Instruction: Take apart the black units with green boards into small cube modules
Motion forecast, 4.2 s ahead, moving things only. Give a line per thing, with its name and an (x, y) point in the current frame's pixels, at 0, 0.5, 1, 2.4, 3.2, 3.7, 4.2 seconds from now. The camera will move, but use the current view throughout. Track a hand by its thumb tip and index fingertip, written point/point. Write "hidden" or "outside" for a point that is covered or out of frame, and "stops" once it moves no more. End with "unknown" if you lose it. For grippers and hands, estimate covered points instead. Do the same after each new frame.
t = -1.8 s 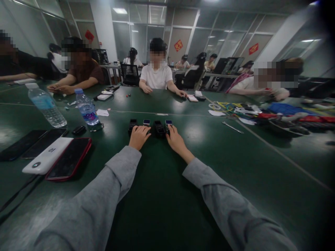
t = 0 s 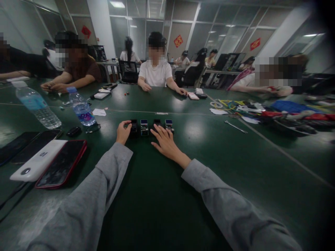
green circuit board with screen: (170, 126) (170, 126) (170, 126) (168, 127) (171, 130) (275, 170) (320, 182)
left hand: (131, 125)/(131, 122) (131, 124)/(131, 122) (131, 124)/(131, 122) (123, 120)/(123, 128) (125, 121)/(123, 130) stops
right hand: (153, 142)/(151, 130) (149, 147)/(147, 137) (159, 135)/(158, 128) (167, 132)/(167, 127) (170, 136)/(172, 132) (278, 181)/(278, 176) (255, 163)/(265, 149)

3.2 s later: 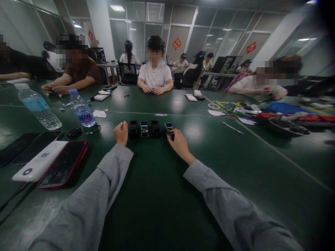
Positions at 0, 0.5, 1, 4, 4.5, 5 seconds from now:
black handheld unit: (155, 129) (155, 129) (155, 129) hidden hidden (262, 161)
green circuit board with screen: (170, 130) (270, 169) (310, 179) hidden hidden hidden
right hand: (169, 136)/(171, 133) (273, 179)/(273, 174) (251, 162)/(260, 149) unknown

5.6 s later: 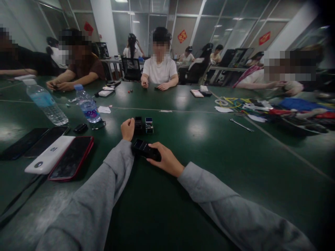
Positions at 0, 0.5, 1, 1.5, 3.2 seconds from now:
black handheld unit: (146, 151) (146, 151) (148, 152) (148, 161) (148, 161)
left hand: (133, 119)/(132, 127) (133, 119)/(132, 127) (132, 119)/(131, 127) (132, 118)/(131, 126) (138, 125)/(136, 117)
right hand: (149, 161)/(149, 146) (151, 161)/(149, 148) (156, 160)/(153, 148) (160, 137)/(159, 132) (252, 164)/(252, 152)

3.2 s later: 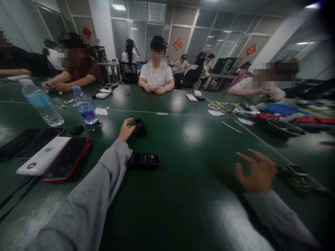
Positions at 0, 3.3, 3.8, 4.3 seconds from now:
black handheld unit: (140, 128) hidden hidden (240, 149)
left hand: (135, 127)/(133, 119) (140, 127)/(140, 126) stops

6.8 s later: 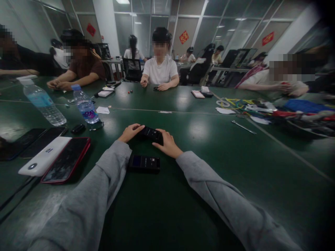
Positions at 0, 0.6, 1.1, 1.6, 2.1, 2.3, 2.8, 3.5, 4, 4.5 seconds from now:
left hand: (144, 127)/(143, 128) (146, 131)/(145, 127) (146, 135)/(144, 129) (145, 135)/(144, 128) (145, 131)/(144, 131) (144, 131)/(144, 131) (144, 127)/(143, 133) (144, 130)/(145, 127) (145, 133)/(145, 127) (144, 129)/(144, 126)
right hand: (154, 143)/(156, 130) (159, 136)/(162, 127) (161, 138)/(162, 127) (160, 137)/(161, 128) (161, 133)/(161, 128) stops

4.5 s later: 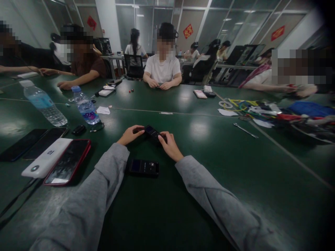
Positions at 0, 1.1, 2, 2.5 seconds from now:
black handheld unit: (144, 168) (143, 168) (168, 133) (164, 135)
left hand: (144, 132)/(144, 128) (145, 134)/(145, 128) (152, 138)/(147, 124) (156, 147)/(151, 127)
right hand: (160, 137)/(160, 136) (143, 179)/(132, 157) (167, 137)/(170, 126) (163, 140)/(166, 129)

